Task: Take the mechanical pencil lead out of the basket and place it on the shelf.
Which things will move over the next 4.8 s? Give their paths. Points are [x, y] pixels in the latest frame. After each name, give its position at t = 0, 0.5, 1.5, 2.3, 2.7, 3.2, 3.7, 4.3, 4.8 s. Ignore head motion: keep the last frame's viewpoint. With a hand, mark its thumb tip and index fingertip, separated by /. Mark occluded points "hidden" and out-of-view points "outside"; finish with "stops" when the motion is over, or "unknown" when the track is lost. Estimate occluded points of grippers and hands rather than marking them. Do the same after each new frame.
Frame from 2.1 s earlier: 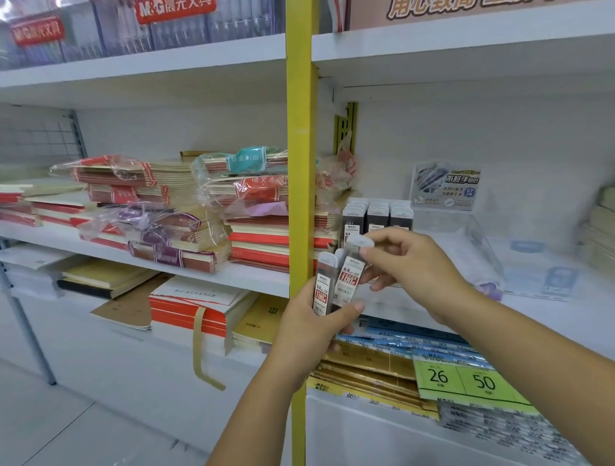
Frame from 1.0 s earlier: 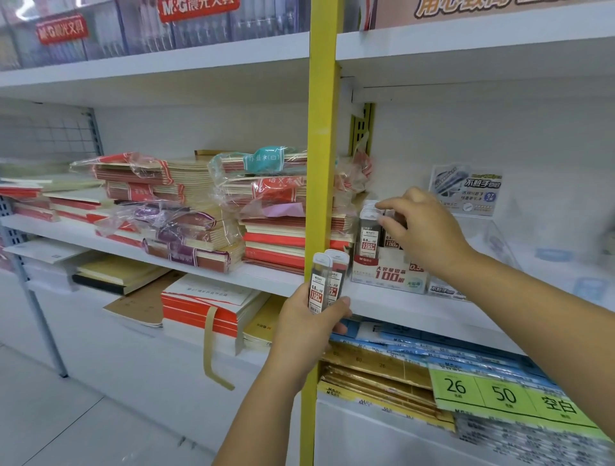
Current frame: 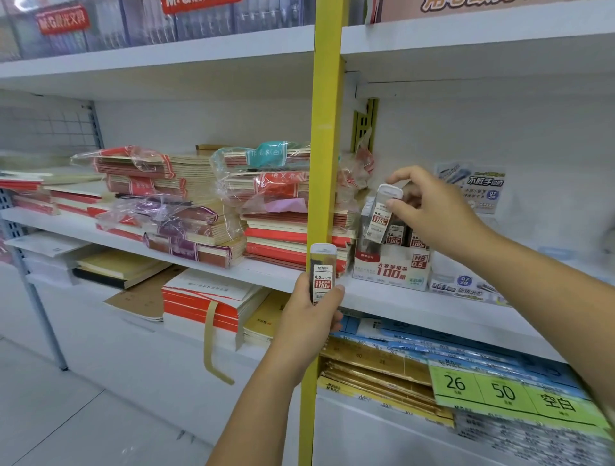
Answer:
grey pencil lead case: [380, 219] [369, 236] hidden hidden hidden hidden hidden hidden hidden
grey pencil lead case: [323, 274] [334, 271] [375, 228] [370, 232] stops
left hand: [338, 283]/[336, 274] [341, 283]/[341, 275] [386, 292]/[366, 249] [413, 454]/[418, 423] outside outside outside outside outside
right hand: [384, 199]/[384, 186] [379, 215]/[376, 203] [379, 204]/[381, 188] [449, 386]/[443, 374] outside outside outside outside outside

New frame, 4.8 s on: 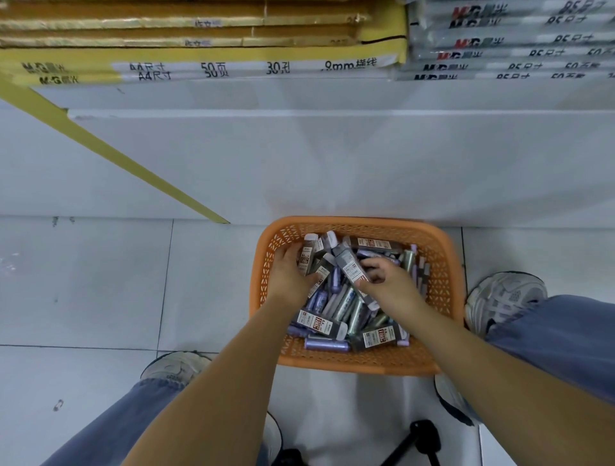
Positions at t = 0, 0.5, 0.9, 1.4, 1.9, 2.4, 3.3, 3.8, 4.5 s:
grey pencil lead case: [354, 272] [354, 275] [349, 276] [354, 271] [369, 253] hidden hidden hidden hidden
grey pencil lead case: hidden hidden [348, 255] [338, 267] [357, 219] hidden hidden hidden hidden
grey pencil lead case: hidden hidden hidden [319, 280] [297, 211] hidden hidden hidden hidden
left hand: [319, 273]/[299, 241] [328, 280]/[306, 252] [319, 284]/[309, 268] [326, 282]/[325, 269] [332, 276]/[315, 230] unknown
right hand: [353, 279]/[358, 260] [352, 284]/[355, 266] [346, 282]/[353, 268] [354, 282]/[349, 266] [387, 277]/[387, 232] unknown

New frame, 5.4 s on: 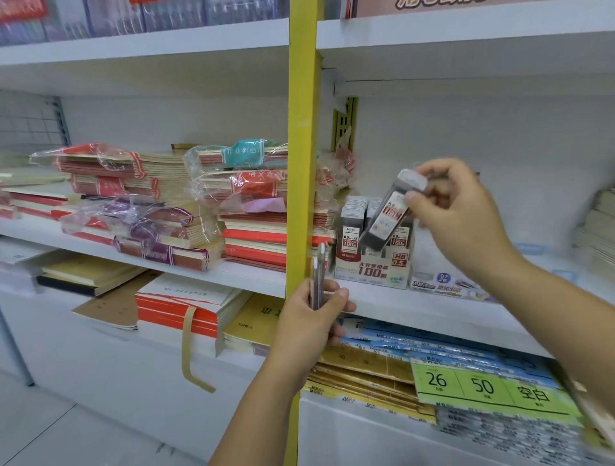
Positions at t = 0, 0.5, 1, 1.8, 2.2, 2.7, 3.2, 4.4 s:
grey pencil lead case: [392, 211] [377, 236] [375, 239] hidden hidden hidden hidden hidden
grey pencil lead case: [321, 275] [324, 268] [336, 263] [386, 217] [375, 236] [376, 238] [376, 238] hidden
grey pencil lead case: [314, 283] [315, 283] [322, 286] [323, 290] [328, 283] [342, 275] [431, 203] hidden
left hand: [344, 286]/[341, 283] [341, 284]/[338, 279] [354, 292]/[340, 278] [358, 293]/[337, 278] [341, 293]/[339, 270] [350, 288]/[349, 270] [378, 280]/[367, 240] outside
right hand: [407, 191]/[414, 174] [380, 226]/[381, 207] [376, 222]/[371, 212] [392, 188]/[383, 182] [375, 223]/[373, 200] [388, 215]/[377, 207] [450, 186]/[453, 171] outside/[451, 464]

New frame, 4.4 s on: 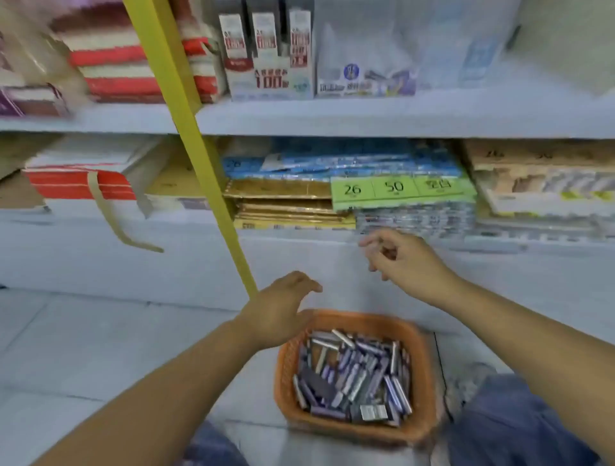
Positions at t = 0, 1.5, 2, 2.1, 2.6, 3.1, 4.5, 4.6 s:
grey pencil lead case: hidden [376, 351] [360, 350] [360, 353] [369, 351] [337, 282] outside outside
grey pencil lead case: hidden [368, 335] [361, 339] [359, 341] [357, 343] hidden [217, 40] [218, 38]
grey pencil lead case: [317, 384] [324, 355] [310, 343] [308, 342] [299, 345] [315, 283] [155, 5] [156, 0]
left hand: [315, 306]/[320, 284] [321, 369]/[320, 371] [310, 355]/[310, 357] [308, 353]/[310, 355] [300, 356]/[303, 354] [322, 287]/[325, 282] [228, 67]/[238, 55] [230, 66]/[237, 54]
right hand: [366, 251]/[359, 249] [378, 360]/[383, 359] [368, 360]/[370, 340] [367, 362]/[368, 344] [375, 364]/[375, 355] [336, 292]/[332, 285] outside outside

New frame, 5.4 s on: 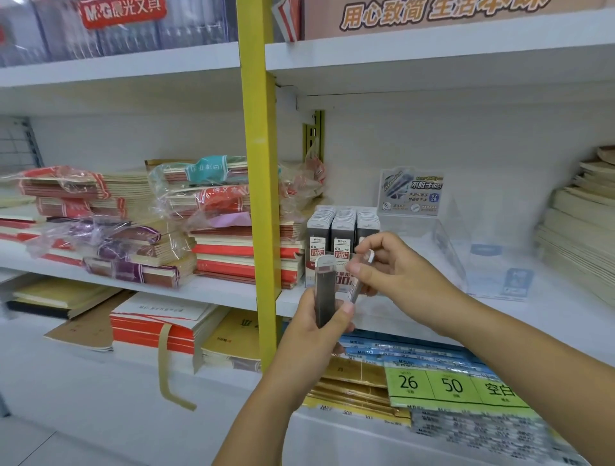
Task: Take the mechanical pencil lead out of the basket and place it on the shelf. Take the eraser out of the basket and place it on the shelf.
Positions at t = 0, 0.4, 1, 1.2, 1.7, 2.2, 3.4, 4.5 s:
grey pencil lead case: [360, 275] [380, 210] [365, 247] [363, 244] [363, 244] hidden hidden hidden
grey pencil lead case: [325, 290] [307, 287] [311, 282] [325, 286] [383, 207] [366, 249] hidden hidden
left hand: [348, 295]/[344, 285] [310, 292]/[321, 283] [314, 289]/[323, 276] [329, 288]/[342, 266] [351, 295]/[342, 253] [351, 299]/[343, 256] outside outside
right hand: [350, 263]/[355, 250] [389, 194]/[393, 173] [372, 235]/[366, 202] [353, 250]/[345, 232] [388, 188]/[397, 176] [366, 233]/[361, 220] outside outside

